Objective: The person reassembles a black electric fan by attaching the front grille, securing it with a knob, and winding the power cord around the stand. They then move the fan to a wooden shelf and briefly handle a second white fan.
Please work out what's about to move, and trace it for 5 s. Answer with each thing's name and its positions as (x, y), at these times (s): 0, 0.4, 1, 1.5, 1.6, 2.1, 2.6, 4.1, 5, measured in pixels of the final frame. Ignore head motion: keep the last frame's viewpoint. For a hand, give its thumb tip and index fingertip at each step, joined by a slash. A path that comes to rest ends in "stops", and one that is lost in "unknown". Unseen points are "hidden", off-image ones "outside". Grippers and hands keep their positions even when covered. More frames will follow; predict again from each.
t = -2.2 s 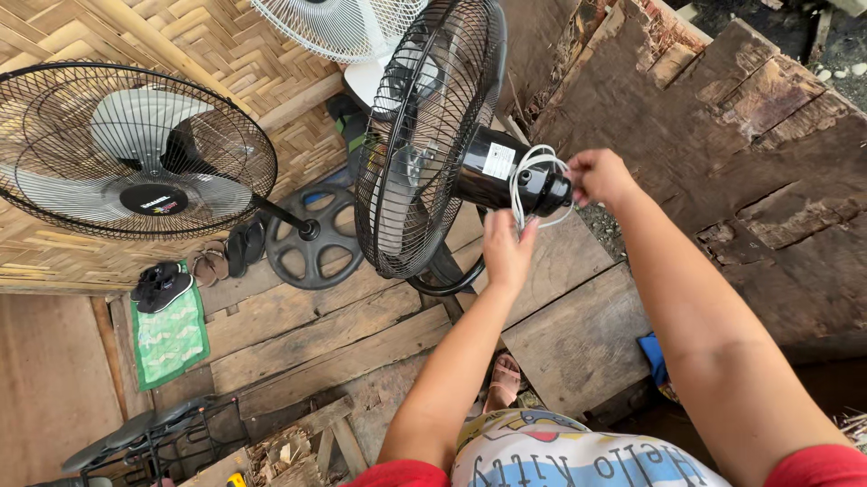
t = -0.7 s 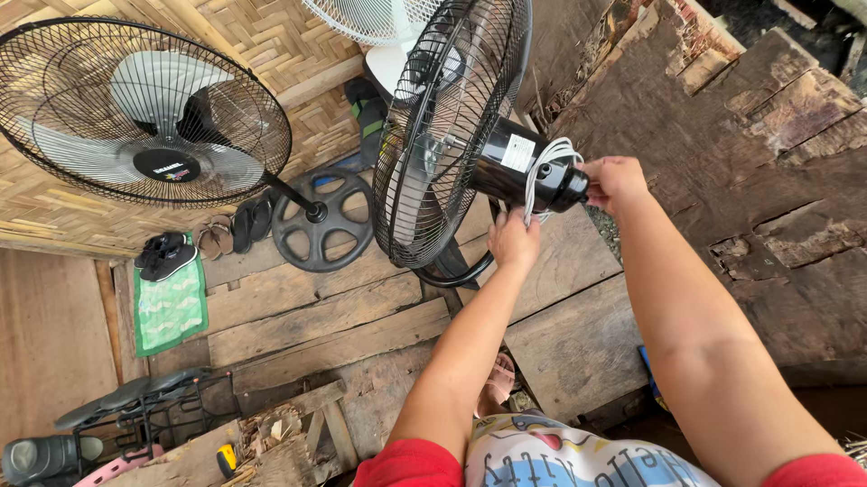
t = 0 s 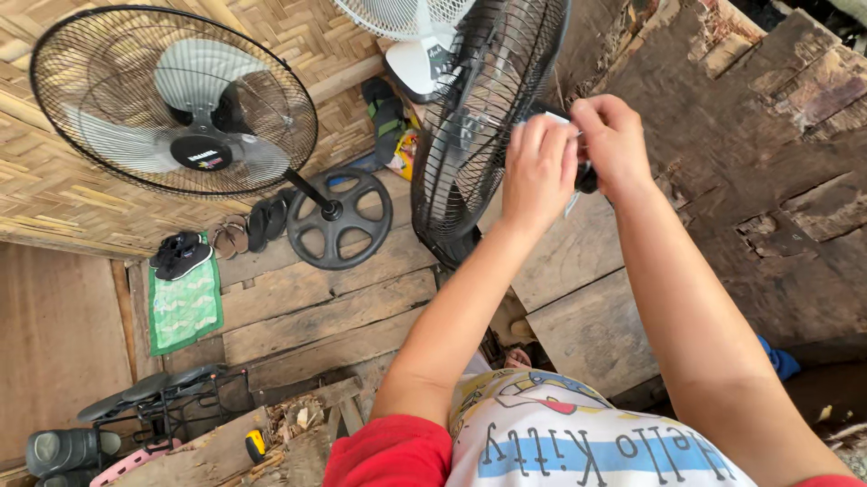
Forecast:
black floor fan with tubular stand: (494, 129) (496, 124) (468, 106) (466, 109) (468, 109) (516, 134) (516, 140) (587, 169) (663, 205)
left hand: (572, 145)/(569, 128) (445, 54)/(450, 56) (489, 81)/(491, 89) (500, 35)/(505, 20) (500, 39)/(504, 24) (477, 122)/(495, 143) (470, 130)/(495, 165) (487, 236)/(482, 239) (543, 307)/(528, 304)
right hand: (581, 109)/(578, 117) (545, 57)/(554, 55) (498, 52)/(570, 33) (500, 59)/(568, 39) (500, 59)/(567, 39) (494, 61)/(555, 47) (496, 74)/(557, 62) (654, 158)/(670, 153) outside

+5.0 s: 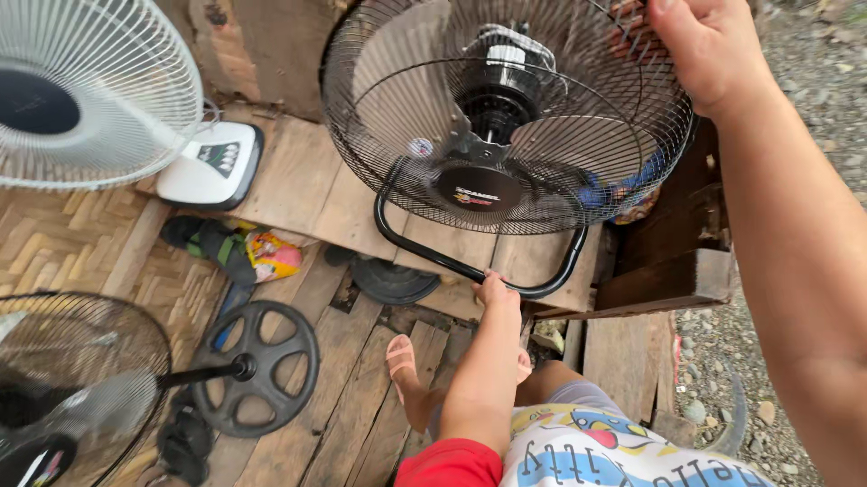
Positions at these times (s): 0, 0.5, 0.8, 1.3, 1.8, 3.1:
black floor fan with tubular stand: (499, 122) (529, 128) (532, 130) (540, 134) (534, 136) (407, 184)
left hand: (488, 269)/(475, 278) (495, 251)/(487, 253) (478, 265)/(480, 243) (491, 270)/(481, 246) (442, 200)/(422, 192) (197, 237)/(205, 240)
right hand: (661, 5)/(648, 27) (672, 33)/(660, 23) (677, 45)/(660, 37) (708, 41)/(686, 33) (684, 44)/(683, 25) (258, 211)/(256, 180)

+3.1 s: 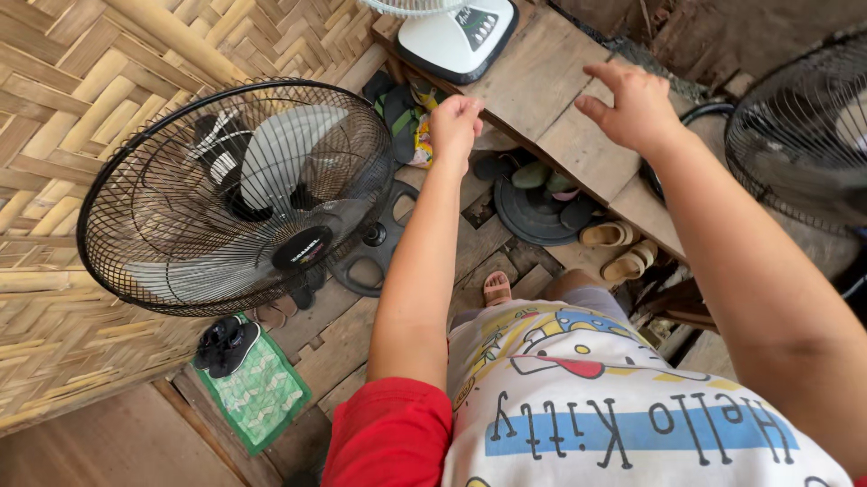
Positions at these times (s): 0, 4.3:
white desk fan: (447, 24) outside
right hand: (579, 104)/(589, 70) outside

